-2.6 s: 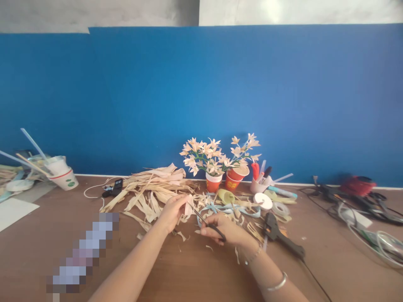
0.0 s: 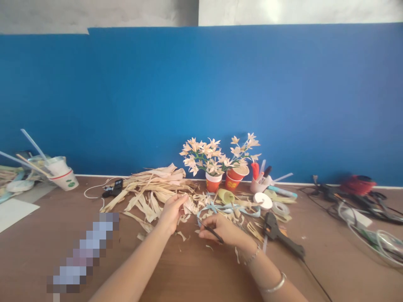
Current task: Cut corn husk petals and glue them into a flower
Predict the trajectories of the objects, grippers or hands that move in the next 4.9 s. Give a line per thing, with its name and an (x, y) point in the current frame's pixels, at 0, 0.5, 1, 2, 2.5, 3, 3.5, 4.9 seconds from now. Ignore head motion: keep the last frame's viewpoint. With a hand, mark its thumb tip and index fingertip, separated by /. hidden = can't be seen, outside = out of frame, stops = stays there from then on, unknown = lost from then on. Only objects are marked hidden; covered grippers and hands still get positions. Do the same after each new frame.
black-handled scissors: (207, 228) (207, 227) (208, 226) (207, 226) (207, 226) (207, 227) (212, 214) (209, 220)
pale corn husk piece: (188, 206) (188, 205) (188, 205) (188, 206) (187, 206) (187, 206) (188, 203) (187, 193)
right hand: (197, 236)/(204, 240) (197, 235)/(203, 237) (198, 234)/(205, 237) (196, 234)/(204, 235) (195, 234)/(204, 237) (194, 234)/(205, 236) (201, 221)/(203, 215) (196, 225)/(198, 222)

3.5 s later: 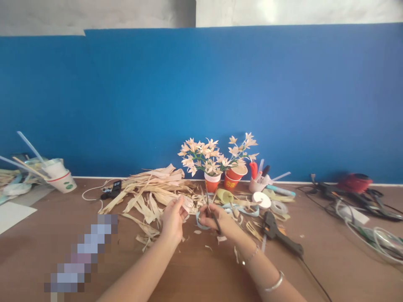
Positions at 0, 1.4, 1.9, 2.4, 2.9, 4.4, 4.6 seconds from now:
black-handled scissors: (211, 214) (207, 220) (209, 216) (207, 221) (209, 219) (202, 220) (202, 220)
pale corn husk piece: (187, 204) (186, 194) (194, 201) (198, 199) (189, 201) (192, 206) (192, 205)
left hand: (184, 196)/(183, 202) (183, 192)/(181, 197) (195, 201)/(196, 204) (195, 202)/(196, 206) (193, 202)/(191, 206) stops
right hand: (200, 221)/(202, 215) (195, 225)/(197, 223) (196, 219)/(198, 218) (193, 222)/(198, 224) (198, 224)/(203, 227) (191, 227)/(193, 224) (191, 225)/(193, 224)

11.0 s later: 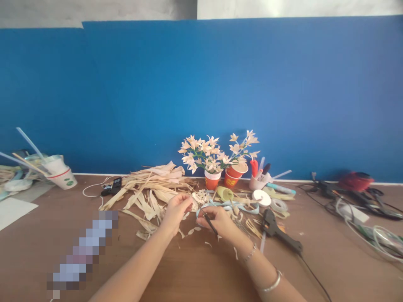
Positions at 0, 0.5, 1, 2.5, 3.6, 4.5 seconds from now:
black-handled scissors: (207, 219) (207, 219) (207, 219) (207, 217) (215, 228) (221, 235)
pale corn husk piece: (193, 204) (195, 201) (197, 201) (186, 198) hidden hidden
left hand: (195, 199)/(192, 202) (196, 200)/(193, 203) (199, 201)/(195, 204) (193, 199)/(188, 193) (185, 220)/(195, 210) (174, 227)/(181, 232)
right hand: (195, 222)/(200, 224) (195, 221)/(200, 223) (195, 220)/(199, 222) (201, 223)/(207, 230) (211, 228)/(215, 223) (218, 240)/(221, 226)

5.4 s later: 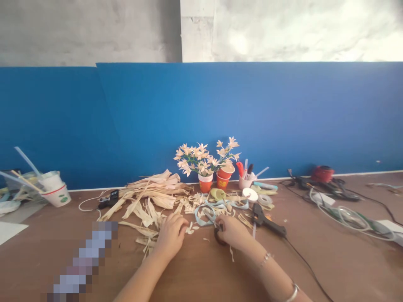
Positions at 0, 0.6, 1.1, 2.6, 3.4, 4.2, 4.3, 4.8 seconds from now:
black-handled scissors: (218, 232) (223, 230) (228, 229) stops
left hand: (184, 226)/(189, 228) (183, 231)/(189, 231) (186, 230)/(190, 234) (192, 229)/(195, 232) (193, 231)/(195, 234) (193, 229)/(196, 233) (192, 228)/(195, 232) (193, 229)/(194, 235)
right hand: (224, 235)/(217, 224) (207, 229)/(202, 230) (205, 230)/(200, 233) (196, 227)/(200, 235) (199, 230)/(201, 235) (199, 228)/(199, 232) stops

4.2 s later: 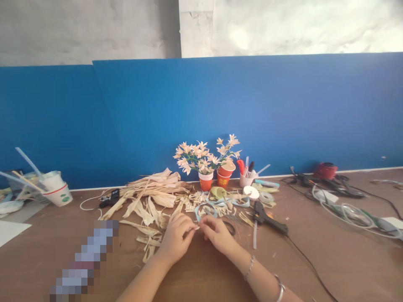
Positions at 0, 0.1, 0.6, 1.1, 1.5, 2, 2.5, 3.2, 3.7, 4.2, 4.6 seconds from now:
left hand: (193, 228)/(197, 231) (193, 227)/(195, 231) (193, 228)/(195, 234) (191, 227)/(193, 233) (185, 224)/(188, 229) (188, 235)/(189, 238) (187, 232)/(190, 234) (185, 229)/(189, 230) (189, 225)/(193, 229) (184, 235)/(188, 237) (192, 228)/(195, 231)

